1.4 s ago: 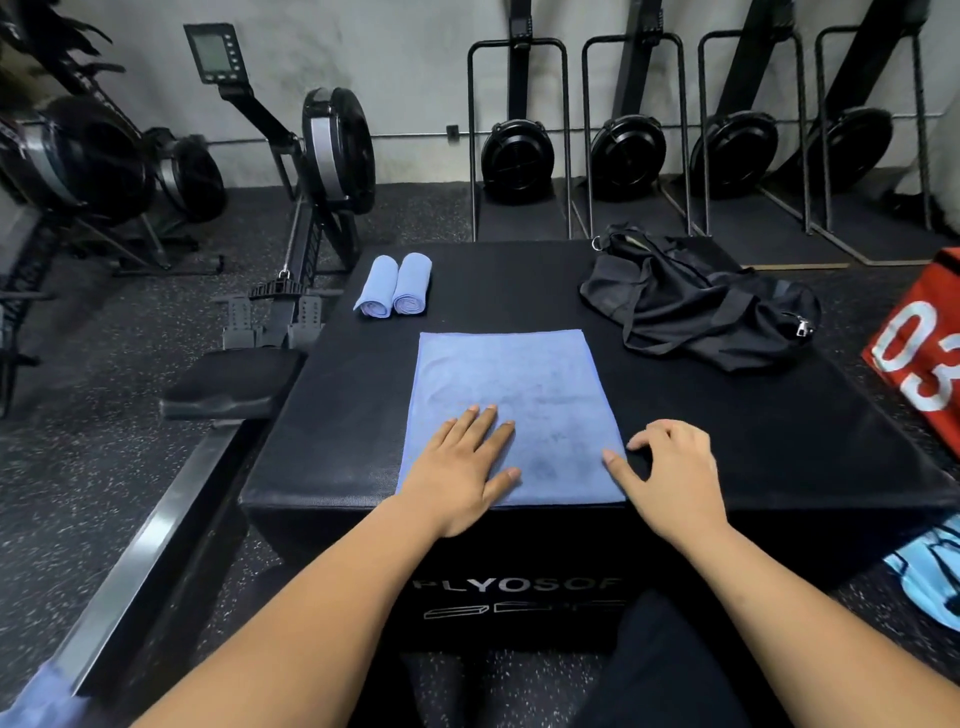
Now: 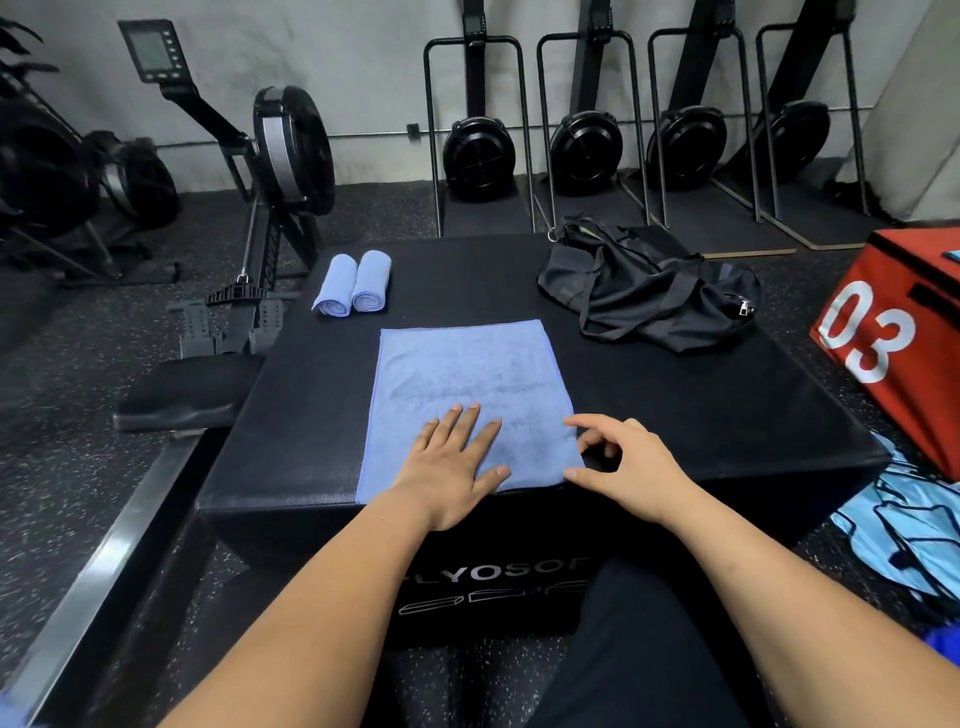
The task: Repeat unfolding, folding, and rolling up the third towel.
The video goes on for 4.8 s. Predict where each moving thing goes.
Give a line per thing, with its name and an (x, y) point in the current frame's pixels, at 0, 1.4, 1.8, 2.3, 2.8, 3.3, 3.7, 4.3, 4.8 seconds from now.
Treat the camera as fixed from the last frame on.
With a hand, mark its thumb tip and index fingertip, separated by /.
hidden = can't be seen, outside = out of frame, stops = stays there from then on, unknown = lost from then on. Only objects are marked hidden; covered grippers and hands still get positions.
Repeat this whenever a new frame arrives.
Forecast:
light blue towel: (468, 405) (472, 404) (471, 406) (465, 418) (473, 401) (469, 379) (468, 382) (463, 384) (467, 406)
left hand: (503, 465)/(494, 416) (443, 504)/(445, 443) (379, 494)/(387, 472) (351, 476)/(350, 480) (356, 387)/(360, 391) (367, 344)/(369, 343) (370, 356)/(380, 349) (453, 374)/(437, 349) (465, 410)/(443, 367)
right hand: (568, 474)/(565, 424) (556, 493)/(553, 442) (580, 473)/(578, 456) (581, 449)/(585, 446) (574, 366)/(575, 365) (546, 327)/(547, 328) (546, 340)/(548, 334) (467, 372)/(468, 355) (475, 406)/(483, 371)

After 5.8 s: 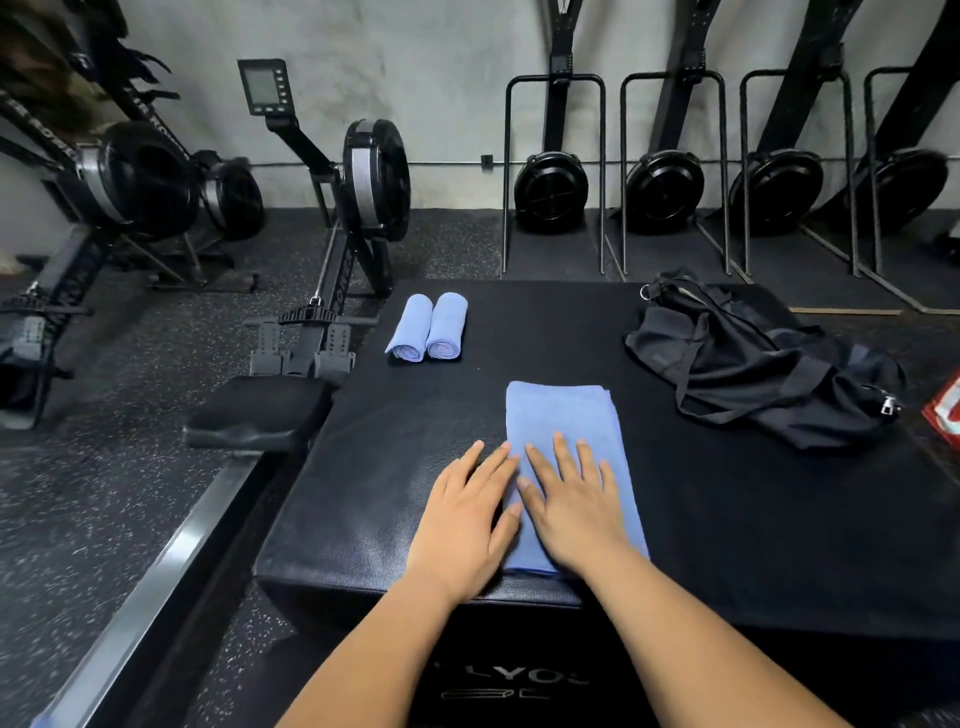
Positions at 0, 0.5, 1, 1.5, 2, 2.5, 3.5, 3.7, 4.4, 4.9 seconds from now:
light blue towel: (570, 465) (562, 475) (571, 480) (571, 475) (570, 467) (568, 470) (565, 465) (569, 475) (568, 472) (564, 484)
left hand: (516, 502)/(514, 457) (530, 531)/(526, 478) (531, 542)/(526, 532) (521, 556)/(522, 536) (510, 514)/(504, 524) (510, 522)/(505, 513) (503, 510)/(501, 516) (505, 513)/(497, 527) (514, 528)/(510, 500) (505, 510)/(490, 532)
right hand: (525, 477)/(535, 442) (578, 531)/(579, 473) (598, 573)/(606, 549) (608, 545)/(617, 542) (623, 526)/(633, 540) (624, 532)/(634, 528) (631, 520)/(634, 521) (629, 524)/(644, 543) (624, 546)/(630, 519) (627, 524)/(639, 536)

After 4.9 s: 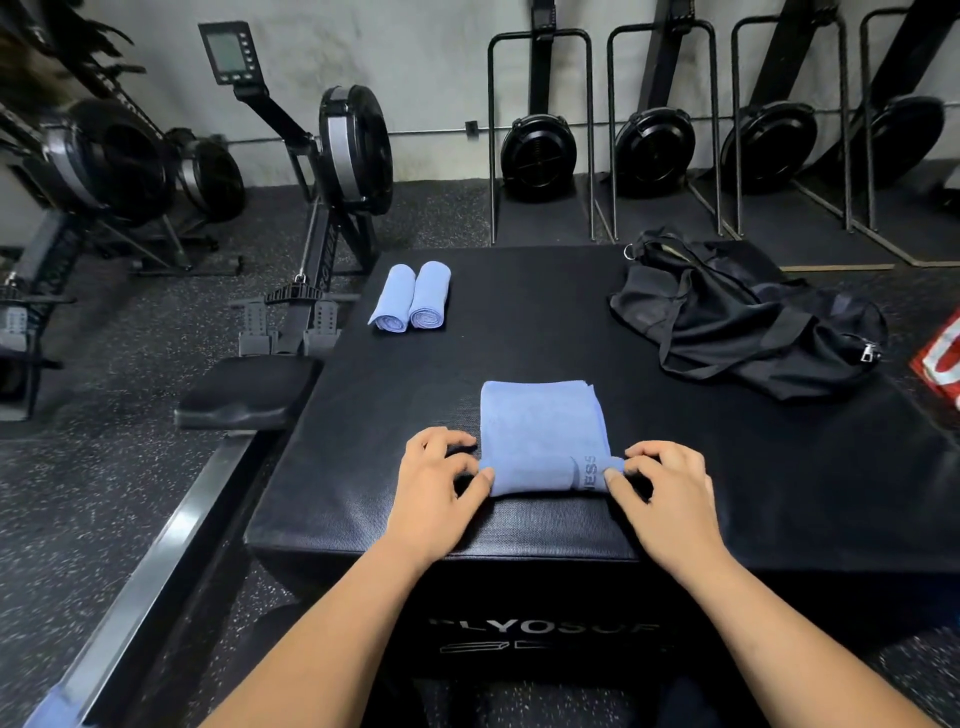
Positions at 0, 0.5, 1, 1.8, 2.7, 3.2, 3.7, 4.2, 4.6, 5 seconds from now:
light blue towel: (546, 441) (545, 437) (544, 430) (542, 446) (545, 452) (510, 436) (495, 421) (475, 354) (464, 316) (456, 291)
left hand: (489, 468)/(475, 490) (484, 467)/(487, 456) (492, 469)/(489, 450) (483, 466)/(482, 443) (482, 439)/(463, 443) (506, 453)/(498, 420) (483, 445)/(477, 414) (458, 387)/(451, 370) (440, 366)/(428, 348) (444, 369)/(429, 347)
right hand: (609, 477)/(621, 488) (619, 473)/(615, 456) (612, 471)/(614, 446) (615, 471)/(616, 447) (596, 447)/(583, 420) (543, 455)/(548, 463) (493, 474)/(504, 420) (478, 392)/(489, 356) (469, 347)/(482, 315) (461, 320)/(471, 296)

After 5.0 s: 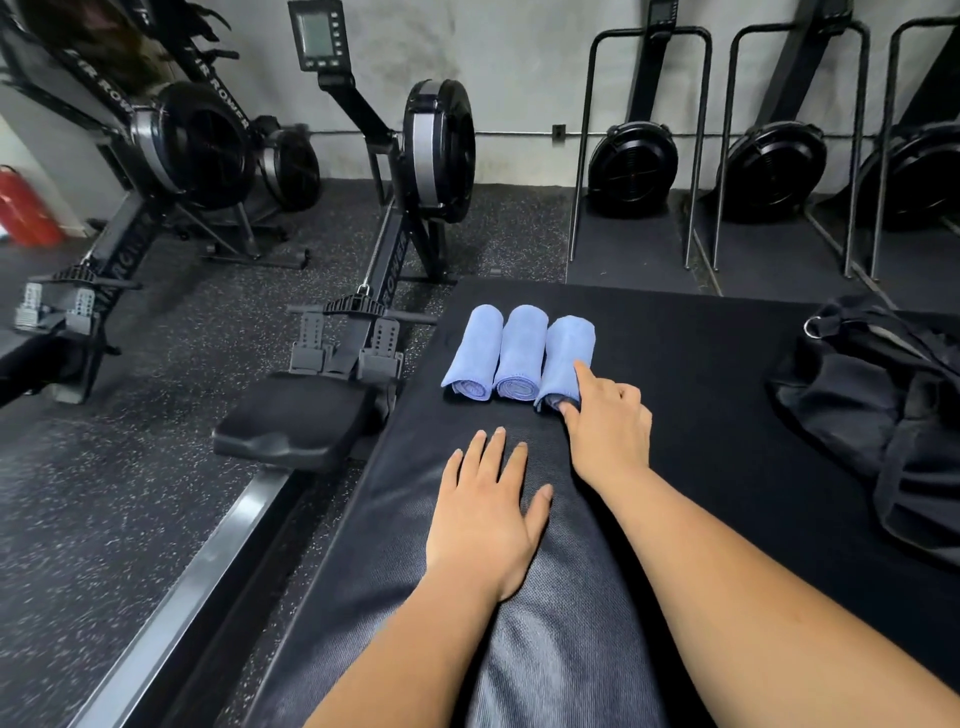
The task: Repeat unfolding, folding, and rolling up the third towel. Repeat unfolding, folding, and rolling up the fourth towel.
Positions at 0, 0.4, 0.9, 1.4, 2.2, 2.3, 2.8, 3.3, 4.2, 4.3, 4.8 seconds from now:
left hand: (544, 484)/(522, 439) (544, 484)/(520, 440) (490, 509)/(463, 455) (277, 667)/(234, 584) outside outside outside outside outside outside outside
right hand: (565, 400)/(581, 366) (563, 403)/(581, 360) (526, 467)/(544, 414) (320, 617)/(343, 528) outside outside outside outside outside outside outside

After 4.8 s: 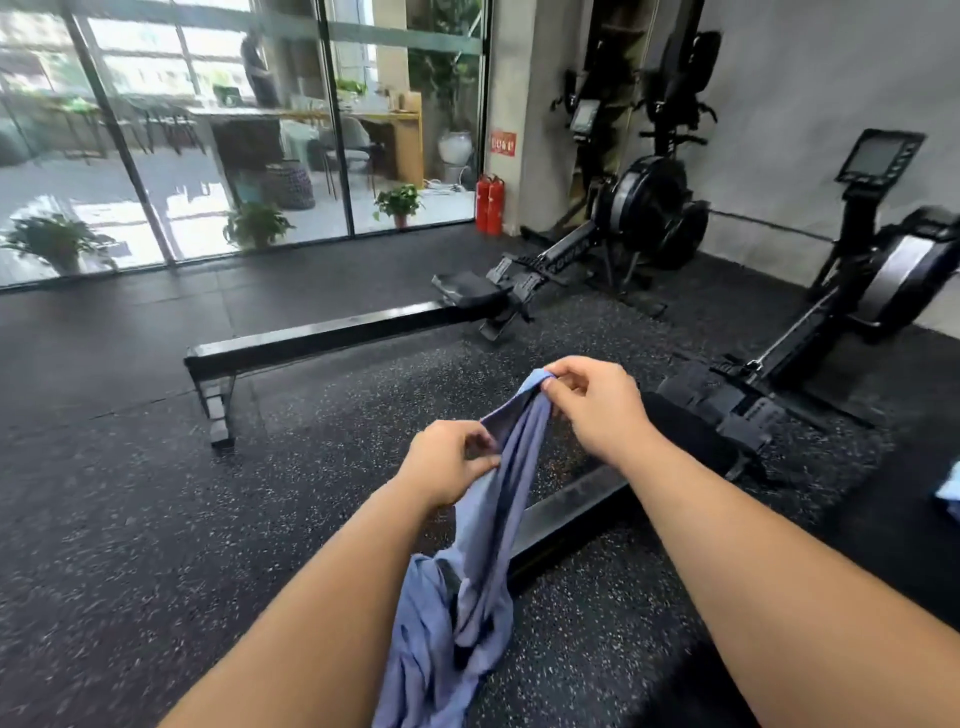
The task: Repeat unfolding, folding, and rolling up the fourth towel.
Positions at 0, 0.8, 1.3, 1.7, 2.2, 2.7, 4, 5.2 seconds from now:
light blue towel: (480, 555) outside outside outside outside outside outside outside
left hand: (501, 462)/(492, 451) outside outside outside outside outside outside outside
right hand: (546, 386)/(541, 386) outside unknown

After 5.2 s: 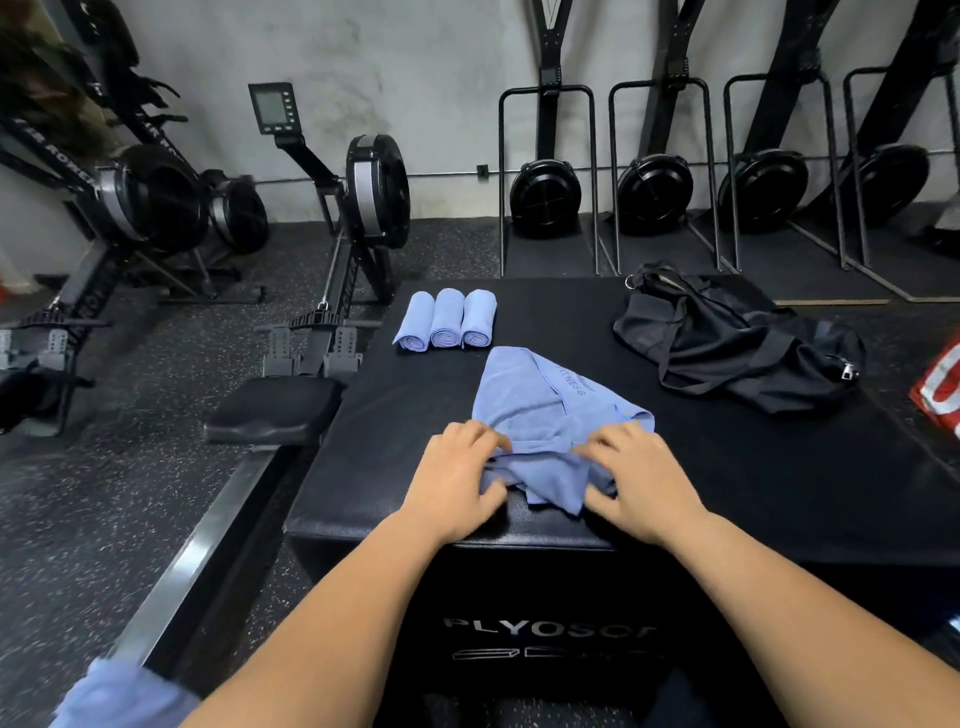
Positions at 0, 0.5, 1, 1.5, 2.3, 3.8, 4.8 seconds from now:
light blue towel: (547, 431) (556, 453) (554, 460) (556, 454) (554, 450) (553, 429) (552, 435)
left hand: (499, 483)/(505, 451) (509, 467)/(510, 446) (541, 434)/(530, 400) (538, 431)/(523, 398) (536, 433)/(523, 399) (510, 451)/(501, 457) (487, 423)/(484, 421)
right hand: (588, 492)/(585, 468) (621, 440)/(624, 447) (571, 410)/(569, 407) (579, 420)/(580, 404) (576, 414)/(573, 395) (593, 455)/(599, 461) (600, 417)/(599, 414)

